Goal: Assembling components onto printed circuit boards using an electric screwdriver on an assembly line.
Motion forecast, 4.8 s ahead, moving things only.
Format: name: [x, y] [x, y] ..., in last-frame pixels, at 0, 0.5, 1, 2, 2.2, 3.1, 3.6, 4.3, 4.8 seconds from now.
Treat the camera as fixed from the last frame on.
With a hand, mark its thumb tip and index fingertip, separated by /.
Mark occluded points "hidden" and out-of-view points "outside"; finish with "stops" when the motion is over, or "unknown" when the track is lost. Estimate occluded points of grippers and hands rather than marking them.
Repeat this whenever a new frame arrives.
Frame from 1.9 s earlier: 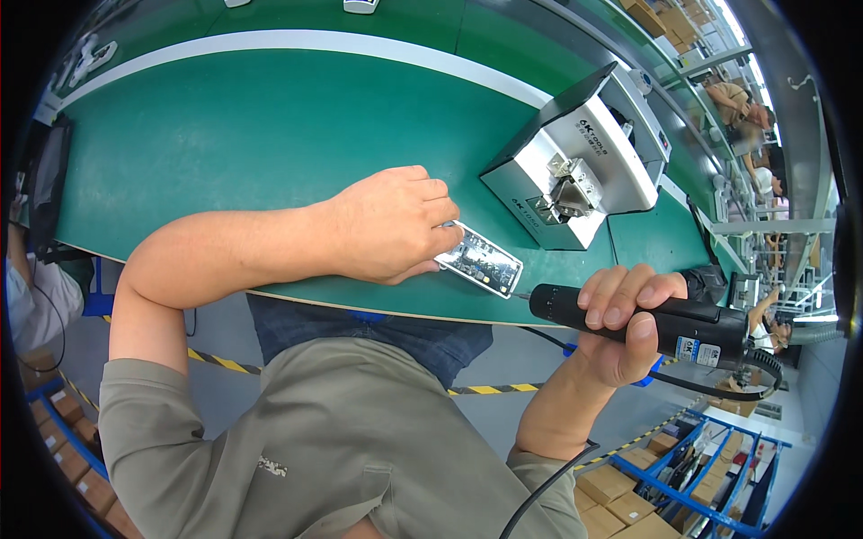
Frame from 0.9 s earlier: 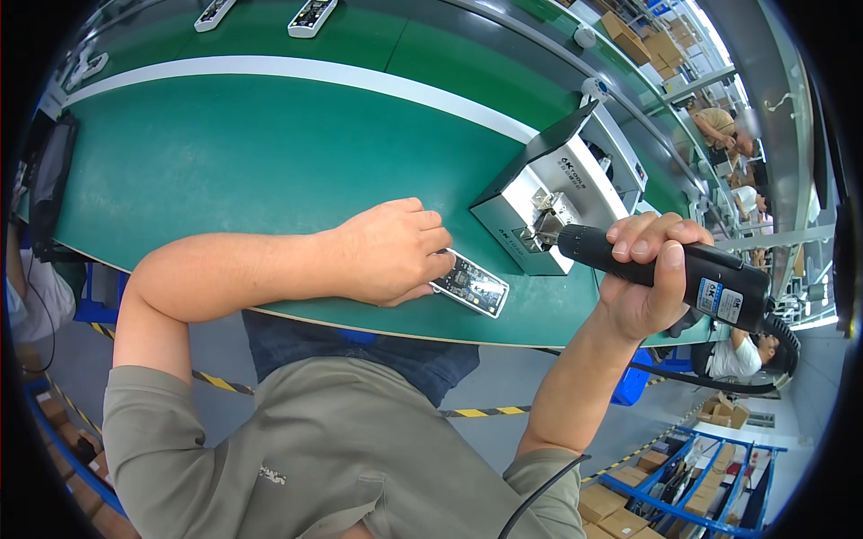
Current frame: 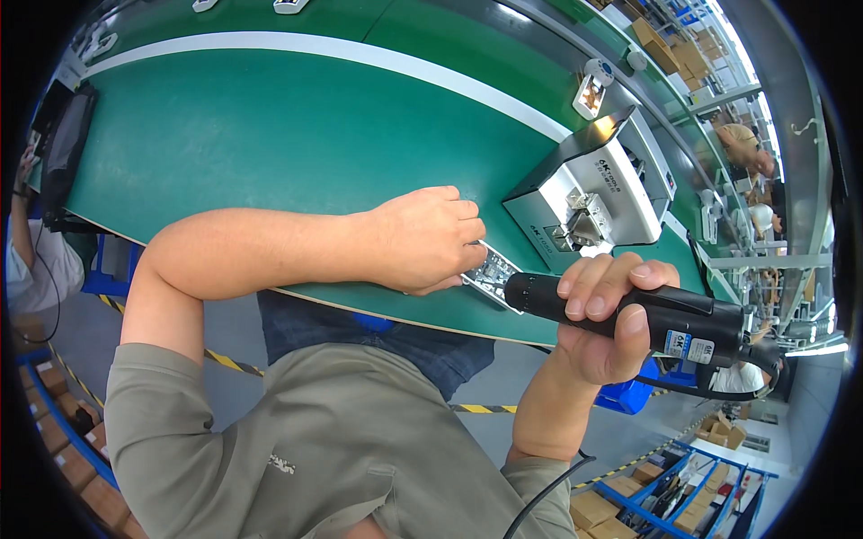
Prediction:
black electric screwdriver: [627, 314] [615, 303] [632, 322] [641, 316] [635, 310] [638, 312] [638, 308] [685, 267] [679, 271]
white handheld device with exposed circuit board: [476, 264] [473, 263] [479, 270] outside stops
white handheld device with exposed circuit board: [592, 89] [592, 89] [592, 89] [592, 89] [561, 10] [497, 190] [478, 205] [478, 251] [476, 252]
left hand: [457, 272]/[465, 252] [456, 274]/[465, 254] [459, 271]/[462, 255] [458, 36]/[478, 18] [469, 41]/[496, 38] [430, 172]/[460, 145] [429, 187]/[452, 173] [457, 257]/[480, 250] [451, 262]/[471, 239]
right hand: [632, 316]/[648, 269] [595, 303]/[623, 269] [640, 322]/[652, 282] [631, 300]/[647, 283] [612, 292]/[634, 278] [632, 295]/[648, 279] [634, 287]/[648, 271] [694, 245]/[697, 237] [687, 258]/[696, 226]

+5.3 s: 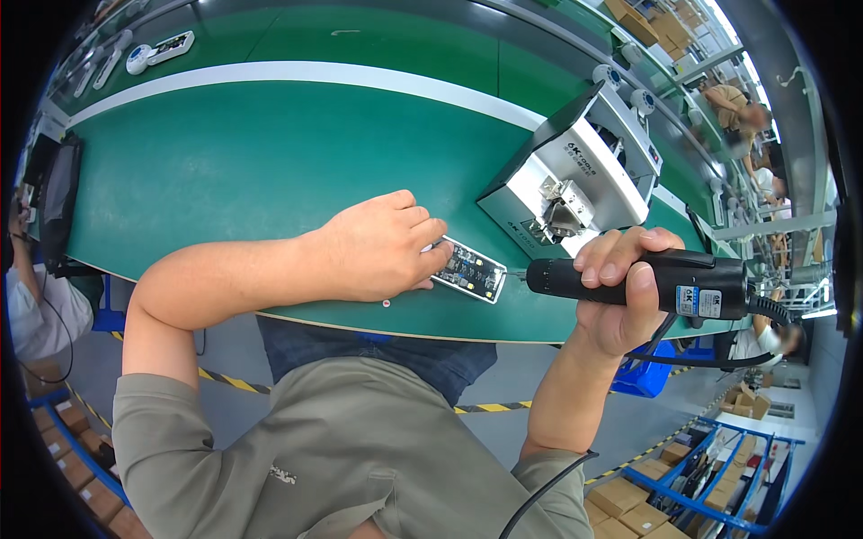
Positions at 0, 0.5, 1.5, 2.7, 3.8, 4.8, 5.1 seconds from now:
black electric screwdriver: [638, 282] [629, 270] [633, 276] [698, 286] [633, 335] [685, 323] [686, 274]
right hand: [643, 273]/[650, 231] [626, 259]/[634, 230] [646, 272]/[654, 225] [713, 270]/[726, 246] [643, 340]/[652, 297] [711, 321]/[726, 295] [702, 270]/[703, 245]

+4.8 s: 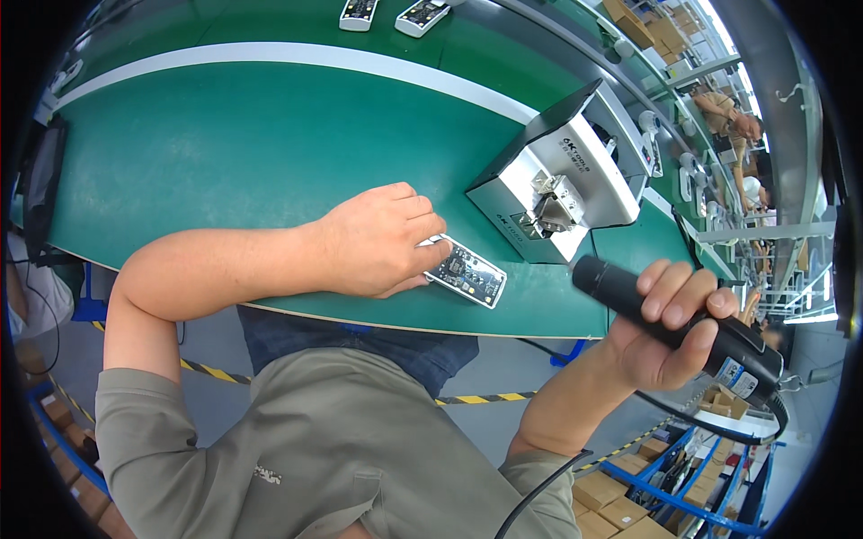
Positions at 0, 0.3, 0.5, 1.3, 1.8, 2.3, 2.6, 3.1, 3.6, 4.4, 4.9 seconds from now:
black electric screwdriver: [677, 323] [680, 274] [672, 267] [584, 291] [609, 298] [668, 288] [640, 277] [642, 267] [650, 262] [650, 281] [656, 276]
white handheld device with exposed circuit board: [448, 263] [445, 262] [442, 262] [425, 260] [443, 254] [476, 264] [458, 245] outside outside outside outside
left hand: [418, 270]/[438, 245] [423, 272]/[441, 244] [423, 271]/[438, 244] [421, 272]/[440, 245] [420, 271]/[436, 246] [418, 267]/[443, 239] [394, 256]/[429, 215] [363, 11]/outside [380, 37]/[404, 10] [408, 53]/[429, 29] [437, 60]/[458, 38]
right hand: [703, 323]/[719, 297] [696, 271]/[698, 246] [685, 255]/[688, 226] [584, 300]/[606, 252] [551, 298]/[574, 255] [672, 281]/[679, 240] [623, 269]/[643, 246] [607, 260]/[627, 235] [624, 263]/[634, 234] [648, 284]/[650, 257] [657, 281]/[657, 258]

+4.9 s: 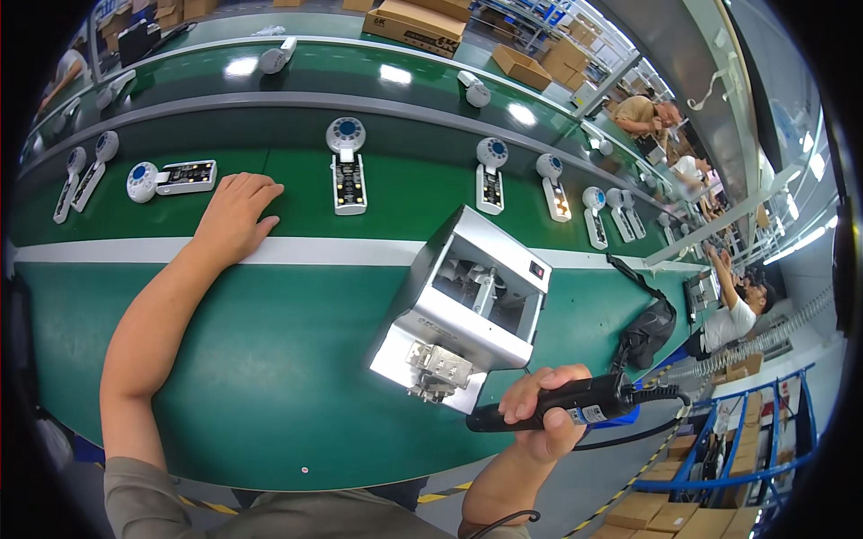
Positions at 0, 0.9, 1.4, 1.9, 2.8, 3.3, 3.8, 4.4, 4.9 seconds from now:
black electric screwdriver: [553, 404] [554, 388] [591, 371] [614, 369] [631, 419] [676, 463] [671, 431] [688, 455] [653, 428]
white handheld device with exposed circuit board: [554, 187] [554, 187] [547, 190] [574, 177] [406, 512] [431, 495] [505, 512] [504, 501] [463, 473]
left hand: [268, 220]/[279, 189] [351, 190]/[370, 160] [513, 182]/[533, 176] [516, 172]/[526, 146] [357, 404]/[374, 373] [383, 430]/[408, 412] [393, 454]/[412, 441] [434, 458]/[446, 441] [433, 443]/[441, 429]
right hand: [553, 412]/[552, 380] [540, 412]/[535, 378] [579, 403]/[564, 376] [606, 396]/[593, 369] [659, 409]/[643, 384] [708, 459]/[702, 430] [663, 432]/[663, 400] [697, 452]/[698, 421] [687, 425]/[670, 400]

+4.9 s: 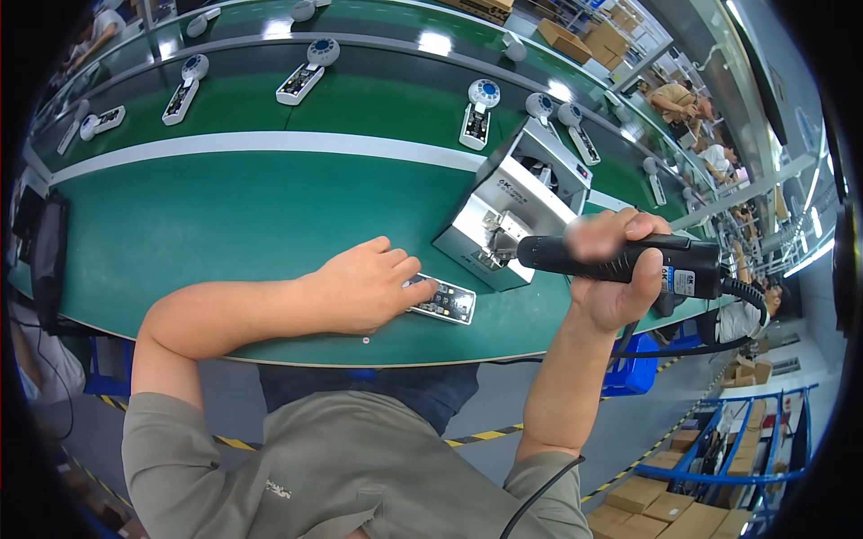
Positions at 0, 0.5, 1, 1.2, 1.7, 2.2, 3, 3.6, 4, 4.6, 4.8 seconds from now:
black electric screwdriver: [620, 260] [582, 276] [577, 276] [572, 265] [602, 255] [578, 303] [610, 255] [547, 262] [521, 244] [606, 250] [598, 243]
right hand: [661, 261]/[634, 227] [617, 272]/[587, 236] [607, 269]/[578, 238] [601, 261]/[570, 236] [637, 261]/[611, 213] [617, 309]/[589, 268] [645, 259]/[621, 220] [589, 260]/[557, 215] [550, 233]/[519, 201] [656, 253]/[626, 212] [641, 258]/[607, 213]

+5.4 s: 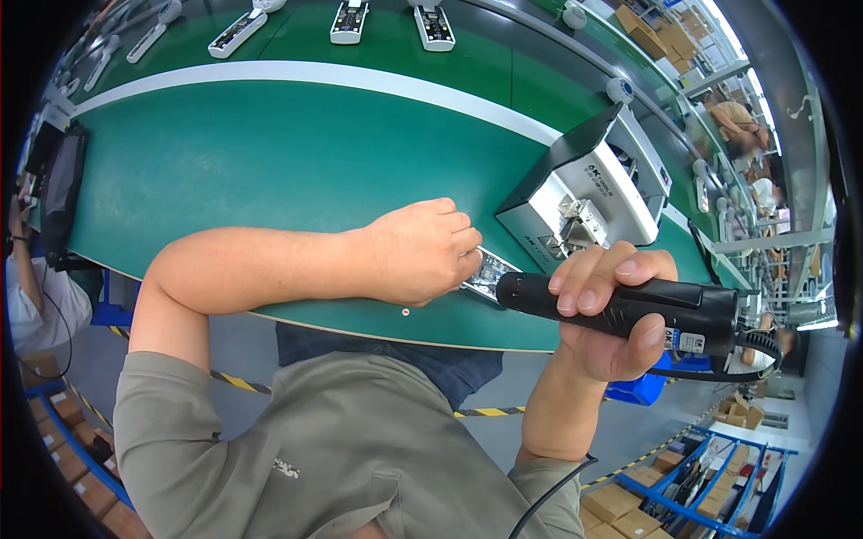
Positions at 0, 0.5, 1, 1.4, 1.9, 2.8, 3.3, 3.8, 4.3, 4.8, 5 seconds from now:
black electric screwdriver: [618, 307] [591, 302] [607, 314] [614, 315] [627, 287] [630, 267] [617, 247] [677, 276] [650, 290] [643, 281] [664, 284]
white handheld device with exposed circuit board: [475, 269] [499, 274] [150, 14] [153, 38] stops
white handheld device with exposed circuit board: [245, 27] [245, 27] [245, 27] [218, 23] [313, 64] [495, 262] stops
left hand: [451, 274]/[462, 256] [474, 269]/[476, 259] [157, 29]/[164, 9] [199, 29]/[228, 4] [298, 82]/[317, 57] [479, 258]/[487, 244] [478, 261]/[493, 244] [485, 257]/[490, 245] [479, 262]/[491, 247] [487, 260]/[493, 246] [477, 264]/[492, 246]
right hand: [652, 334]/[631, 263] [642, 328]/[621, 281] [643, 325]/[630, 294] [650, 321]/[637, 296] [652, 291]/[644, 266] [645, 279]/[636, 242] [613, 247]/[606, 219] [702, 289]/[700, 259] [664, 293]/[661, 265] [649, 285]/[641, 261] [683, 287]/[676, 262]

